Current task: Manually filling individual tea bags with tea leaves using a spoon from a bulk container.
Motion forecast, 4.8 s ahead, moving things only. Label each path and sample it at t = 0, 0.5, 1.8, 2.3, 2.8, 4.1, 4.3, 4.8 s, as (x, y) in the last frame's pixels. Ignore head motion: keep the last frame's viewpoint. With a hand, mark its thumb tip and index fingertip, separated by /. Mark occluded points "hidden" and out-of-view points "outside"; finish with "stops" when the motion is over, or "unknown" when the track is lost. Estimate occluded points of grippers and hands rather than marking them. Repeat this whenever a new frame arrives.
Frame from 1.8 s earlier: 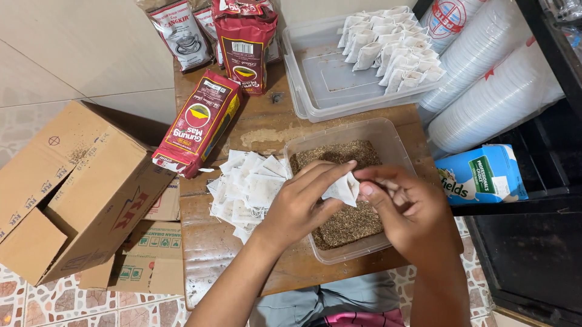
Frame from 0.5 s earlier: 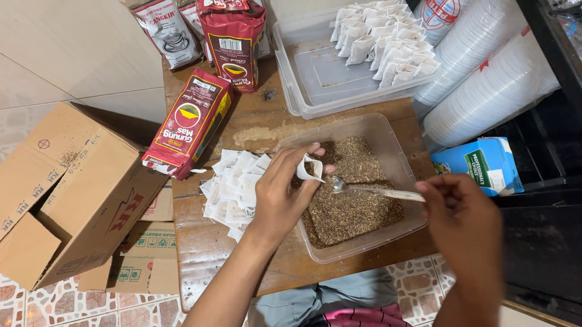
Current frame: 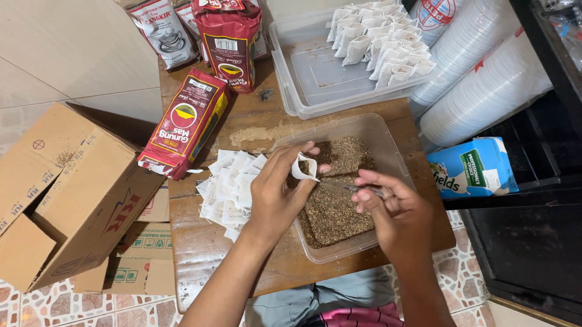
metal spoon: (353, 188) (379, 180) (411, 186) (409, 188) (403, 192) (386, 177) (410, 177) (403, 175)
white tea bag: (305, 169) (307, 166) (325, 182) (326, 181) (328, 180) (322, 169) (323, 169) (326, 173)
left hand: (321, 171)/(311, 146) (317, 170)/(311, 142) (344, 199)/(338, 158) (341, 197)/(335, 156) (338, 195)/(335, 158) (328, 180)/(323, 148) (330, 181)/(325, 147) (333, 184)/(331, 150)
right hand: (361, 197)/(363, 179) (424, 180)/(419, 169) (486, 184)/(486, 170) (487, 200)/(488, 183) (476, 199)/(475, 186) (425, 169)/(424, 156) (464, 166)/(467, 158) (477, 177)/(478, 170)

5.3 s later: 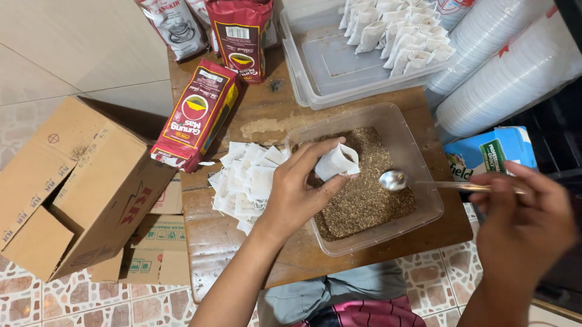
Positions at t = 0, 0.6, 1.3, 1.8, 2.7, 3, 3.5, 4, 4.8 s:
metal spoon: (446, 184) (389, 196) (396, 200) stops
white tea bag: (336, 163) (338, 165) (353, 173) (366, 176) (358, 180) (355, 183) (393, 193) (421, 170) (431, 169)
left hand: (347, 176)/(340, 142) (348, 178)/(341, 144) (360, 193)/(356, 156) (352, 178)/(356, 172) (367, 199)/(364, 165) (366, 200)/(364, 169) (317, 166)/(324, 144) (296, 156)/(307, 140) (321, 156)/(327, 144)
right hand: (503, 177)/(512, 168) (439, 193)/(456, 168) (386, 178)/(381, 174) (388, 177)/(383, 172) (378, 180)/(376, 181) (375, 181)/(374, 180) (422, 181)/(426, 175) (434, 151)/(439, 147) (445, 149)/(448, 152)

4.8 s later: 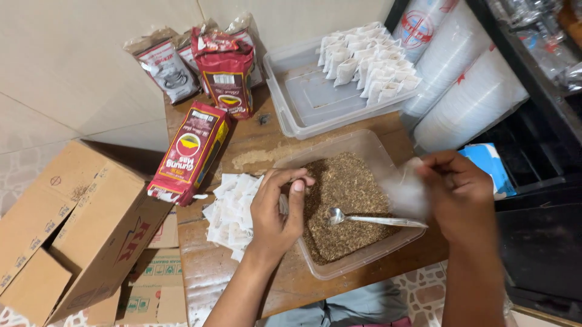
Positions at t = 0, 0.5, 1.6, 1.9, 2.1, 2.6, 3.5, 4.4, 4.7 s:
white tea bag: (406, 189) (416, 192) (413, 194) (400, 196) (411, 200) (399, 194) (360, 206) (350, 83) (351, 83)
left hand: (301, 185)/(306, 173) (299, 186)/(305, 175) (293, 186)/(298, 174) (293, 185)/(298, 172) (294, 185)/(298, 173) (293, 185)/(299, 173) (343, 231)/(330, 175) (292, 182)/(304, 170) (290, 183)/(301, 172)
right hand: (417, 170)/(419, 172) (441, 170)/(444, 168) (423, 174)/(427, 174) (418, 176)/(419, 174) (421, 176)/(422, 173) (418, 177)/(421, 176) (382, 192)/(378, 193) (352, 77)/(348, 77) (353, 81)/(352, 75)

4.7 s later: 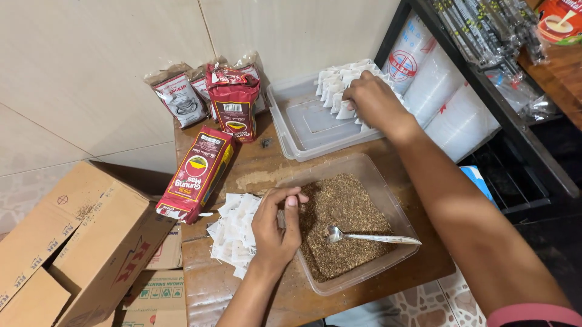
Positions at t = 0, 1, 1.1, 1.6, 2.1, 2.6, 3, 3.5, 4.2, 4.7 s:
white tea bag: hidden hidden hidden (266, 211) (267, 224) (266, 230) (251, 225) (294, 212) (337, 224) (340, 226)
left hand: (291, 199)/(302, 190) (274, 195)/(278, 184) (263, 189)/(268, 180) (278, 225)/(269, 200) (273, 241)/(268, 216) (272, 233)/(264, 220) (259, 223)/(247, 220) (297, 196)/(288, 184) (335, 221)/(329, 194) (342, 228)/(336, 209)
right hand: (348, 109)/(346, 103) (387, 125)/(395, 112) (406, 157)/(412, 151) (427, 236)/(432, 224) (425, 243)/(430, 235) (431, 239)/(431, 233) (435, 230)/(440, 220) (347, 255)/(359, 245) (360, 231)/(351, 229) (360, 228)/(363, 222)

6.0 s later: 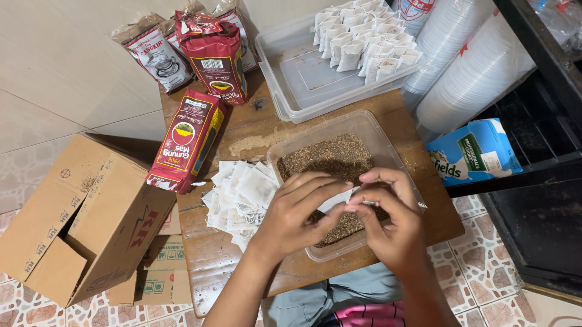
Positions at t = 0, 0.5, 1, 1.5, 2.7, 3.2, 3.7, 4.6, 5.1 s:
metal spoon: (377, 203) (377, 203) (377, 203) (377, 203) (368, 199) (373, 188) (353, 200) (414, 195) (406, 203)
white tea bag: (337, 199) (323, 208) (319, 217) (329, 213) (302, 191) (303, 191) (304, 191) (317, 196) (321, 200)
left hand: (347, 205)/(348, 186) (344, 214)/(331, 162) (335, 218)/(335, 172) (330, 236)/(337, 187) (303, 190)/(309, 170) (310, 187)/(310, 165) (314, 185)/(311, 163) (323, 198)/(323, 159) (322, 210)/(335, 175)
right hand: (355, 201)/(349, 203) (327, 219)/(329, 214) (323, 226)/(324, 225) (315, 234)/(329, 224) (407, 203)/(418, 197) (413, 187)/(416, 180) (365, 212)/(357, 201) (484, 195)/(468, 189) (462, 196)/(455, 189)

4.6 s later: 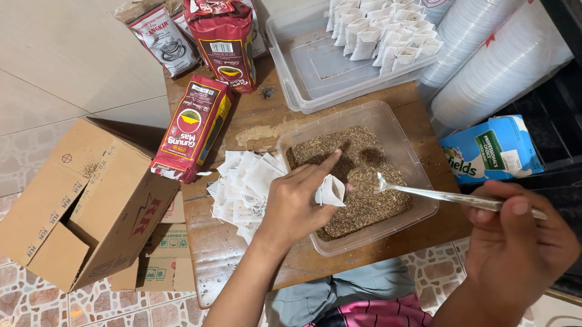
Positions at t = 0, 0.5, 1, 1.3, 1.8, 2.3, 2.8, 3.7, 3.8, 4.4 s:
metal spoon: (435, 194) (424, 202) (407, 182) (391, 188) (442, 194) (405, 157) (411, 180) (426, 199) (426, 200) (392, 207)
white tea bag: (330, 192) (334, 196) (338, 200) (338, 201) (331, 195) (327, 192) (329, 194) (332, 194) (334, 195) (337, 199)
left hand: (335, 194)/(338, 153) (334, 206)/(350, 171) (354, 207)/(346, 185) (352, 209)/(342, 190) (337, 202)/(336, 185) (342, 194)/(336, 181) (324, 204)/(336, 180) (329, 207)/(337, 173) (332, 207)/(340, 176) (340, 210)/(342, 184)
right hand: (510, 197)/(492, 190) (486, 198)/(477, 189) (431, 161)/(431, 147) (407, 172)/(393, 160) (508, 182)/(494, 166) (435, 170)/(423, 159) (449, 178)/(439, 169) (496, 194)/(482, 191) (491, 195)/(479, 190) (416, 207)/(402, 192)

